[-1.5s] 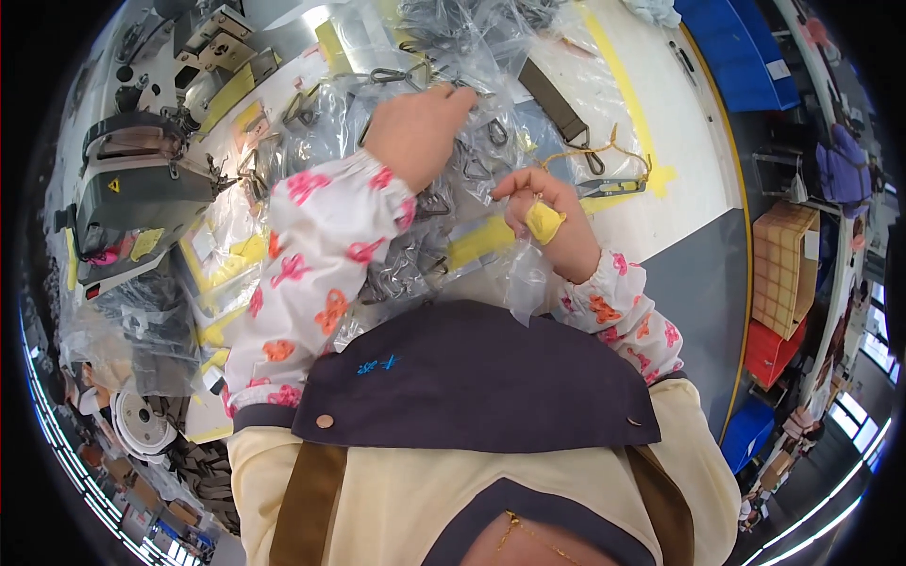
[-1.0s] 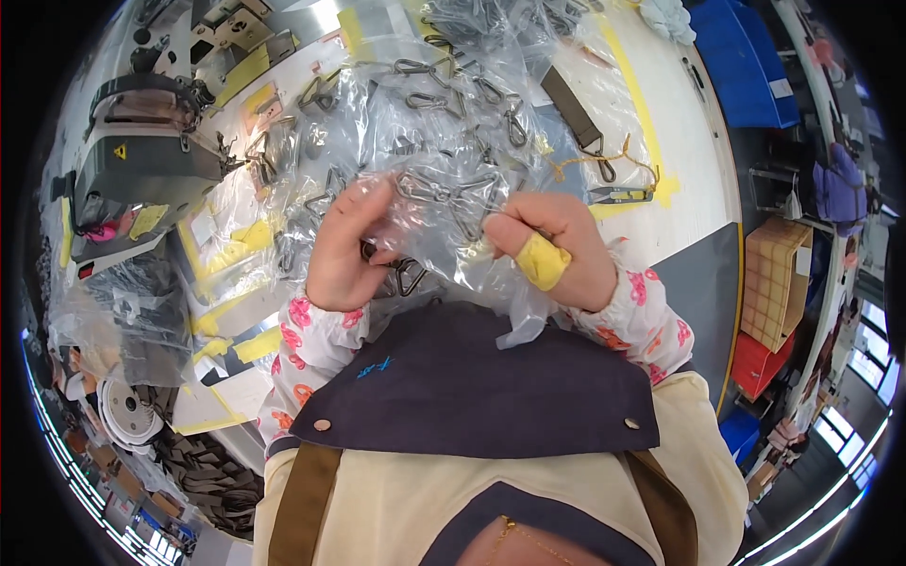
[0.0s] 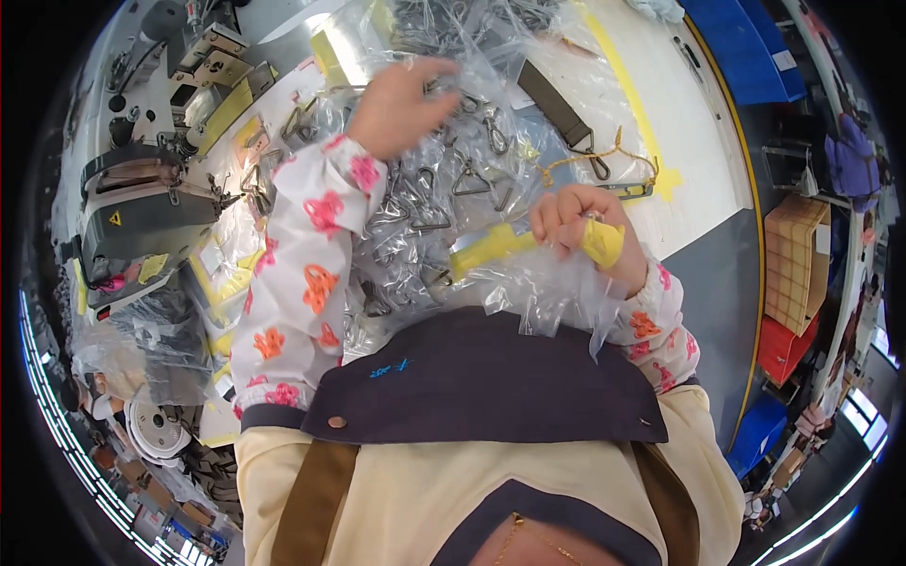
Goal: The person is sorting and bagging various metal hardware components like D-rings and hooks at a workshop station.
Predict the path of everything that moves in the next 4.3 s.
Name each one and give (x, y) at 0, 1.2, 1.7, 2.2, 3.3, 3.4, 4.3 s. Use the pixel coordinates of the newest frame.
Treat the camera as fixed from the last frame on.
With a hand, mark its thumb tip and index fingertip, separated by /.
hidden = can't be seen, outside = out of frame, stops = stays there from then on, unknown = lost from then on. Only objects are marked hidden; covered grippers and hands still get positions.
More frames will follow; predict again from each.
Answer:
bunch of crumpled clear plastic bags: (552, 287) (497, 307) (596, 308) (548, 278) (608, 218) (607, 233) (531, 267)
metal snap hooks: (478, 181) (440, 219) (411, 254) hidden hidden hidden hidden
metal snap hooks: hidden hidden hidden (504, 175) (412, 37) hidden hidden
left hand: (452, 73)/(448, 63) (383, 233)/(410, 217) (451, 183)/(458, 181) (465, 153)/(464, 151) (392, 10)/(405, 15) (405, 40)/(405, 32) (456, 213)/(441, 197)
right hand: (555, 226)/(576, 234) (459, 239)/(469, 258) (619, 249)/(634, 243) (537, 191)/(524, 181) (629, 187)/(657, 190) (632, 195)/(654, 196) (521, 195)/(518, 188)

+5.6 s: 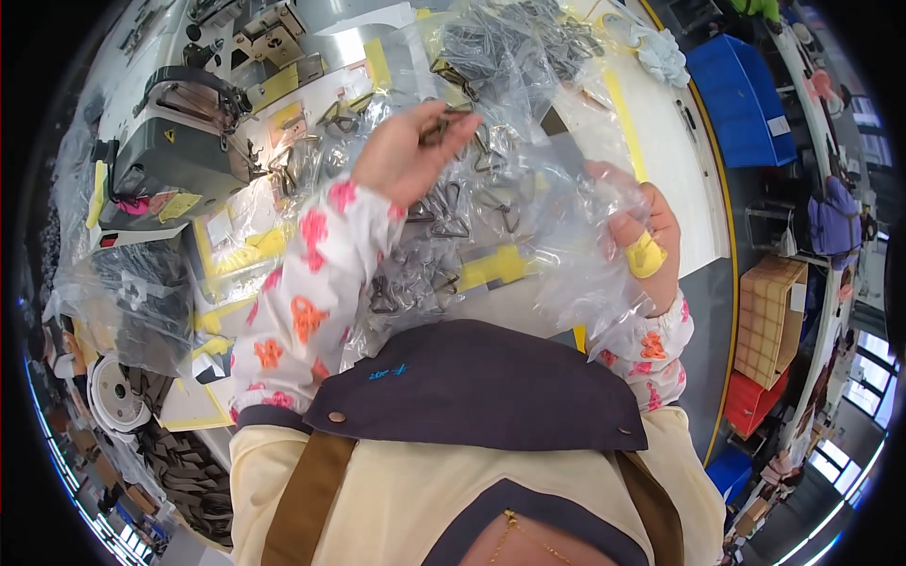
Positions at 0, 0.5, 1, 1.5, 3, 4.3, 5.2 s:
bunch of crumpled clear plastic bags: (592, 262) (479, 291) (260, 449) (299, 360) hidden hidden hidden
metal snap hooks: hidden hidden hidden hidden (444, 187) (404, 183) (398, 179)
clear plastic bag: hidden hidden hidden hidden (438, 198) (400, 211) (563, 132)
left hand: (442, 100)/(464, 109) (482, 350)/(451, 250) (266, 454)/(256, 452) (300, 338)/(295, 337) (437, 222)/(420, 187) (379, 198)/(382, 160) (396, 139)/(422, 141)
right hand: (618, 212)/(625, 211) (437, 227)/(428, 204) (238, 416)/(241, 398) (255, 383)/(266, 377) (444, 210)/(466, 183) (439, 181)/(477, 183) (606, 81)/(629, 114)

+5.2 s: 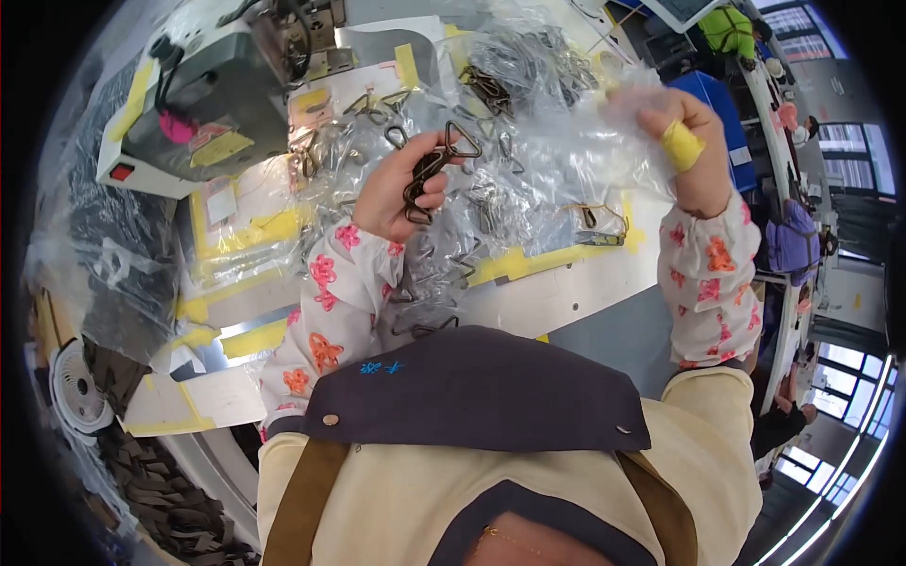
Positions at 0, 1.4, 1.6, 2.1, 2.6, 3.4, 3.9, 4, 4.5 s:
metal snap hooks: hidden (503, 212) (499, 203) (491, 205) (487, 195) (455, 200) (458, 207) (462, 208) (432, 192)
clear plastic bag: hidden (504, 190) (498, 185) (481, 215) (498, 207) (508, 184) (505, 232) (504, 229) (479, 270)
left hand: (438, 132)/(459, 138) (498, 181)/(494, 181) (480, 174)/(478, 175) (466, 193)/(468, 180) (458, 180)/(490, 178) (442, 186)/(466, 182) (449, 184)/(457, 168) (459, 192)/(462, 176) (417, 163)/(430, 168)
right hand: (640, 108)/(651, 134) (531, 189)/(526, 188) (533, 220)/(526, 205) (517, 207)/(518, 202) (520, 210)/(537, 216) (546, 178)/(552, 189) (536, 214)/(534, 206) (545, 199)/(541, 199) (474, 245)/(462, 236)

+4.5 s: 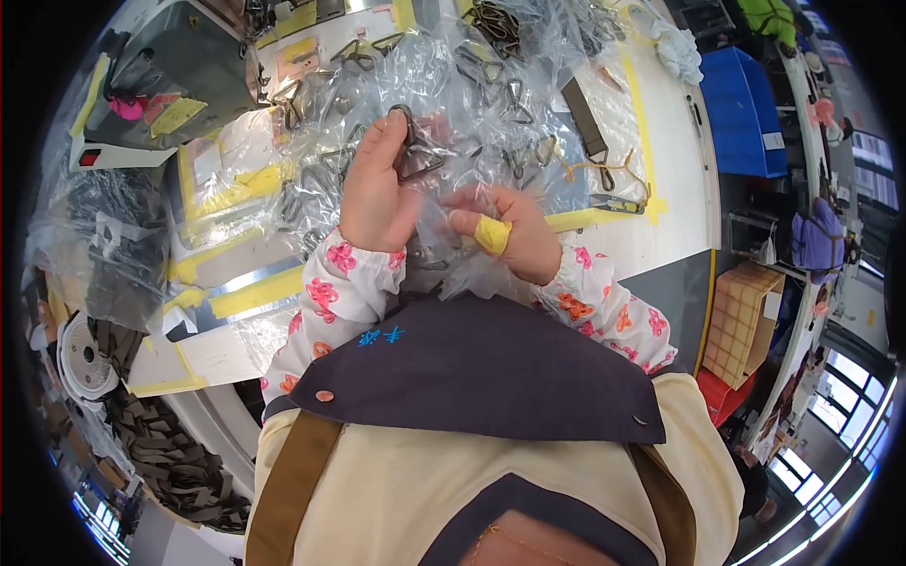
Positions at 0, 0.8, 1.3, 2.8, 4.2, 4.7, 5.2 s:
clear plastic bag: (467, 233) (468, 247) (493, 257) (639, 222) hidden hidden hidden
metal snap hooks: hidden (457, 206) (458, 191) (501, 42) hidden hidden hidden
clear plastic bag: hidden hidden hidden hidden (554, 143) (556, 171) (511, 155)
left hand: (395, 115)/(411, 119) (411, 137)/(404, 128) (416, 193)/(406, 175) (508, 21)/(507, 23) (534, 151)/(538, 137) (553, 144)/(562, 124) (447, 113)/(502, 108)
right hand: (461, 206)/(450, 194) (454, 194)/(451, 193) (485, 172)/(490, 180) (668, 183)/(674, 195) (554, 157)/(556, 152) (563, 160)/(553, 168) (568, 125)/(569, 140)

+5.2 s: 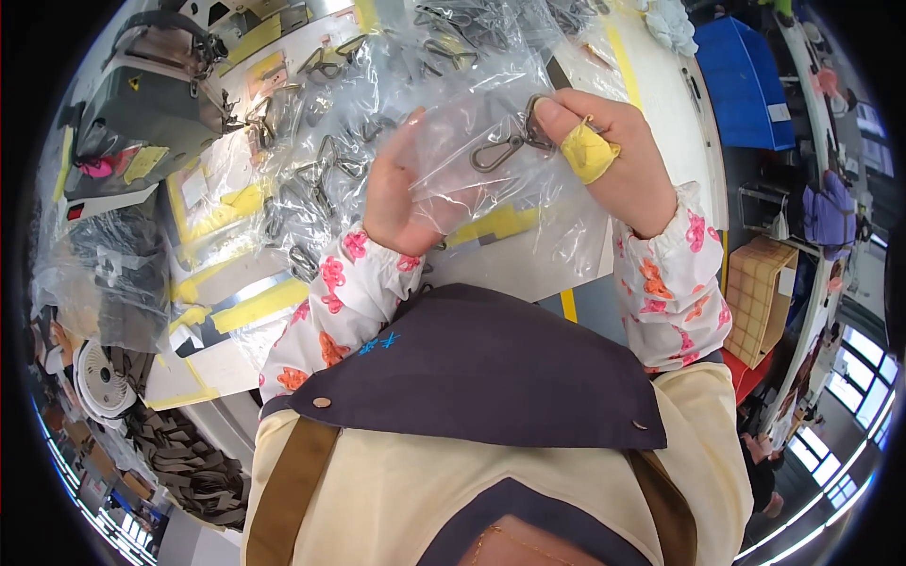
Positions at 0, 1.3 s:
clear plastic bag: (481, 153) (564, 214)
left hand: (412, 114)/(472, 101) (460, 7)/(443, 2)
right hand: (538, 115)/(543, 130) (569, 146)/(569, 129)

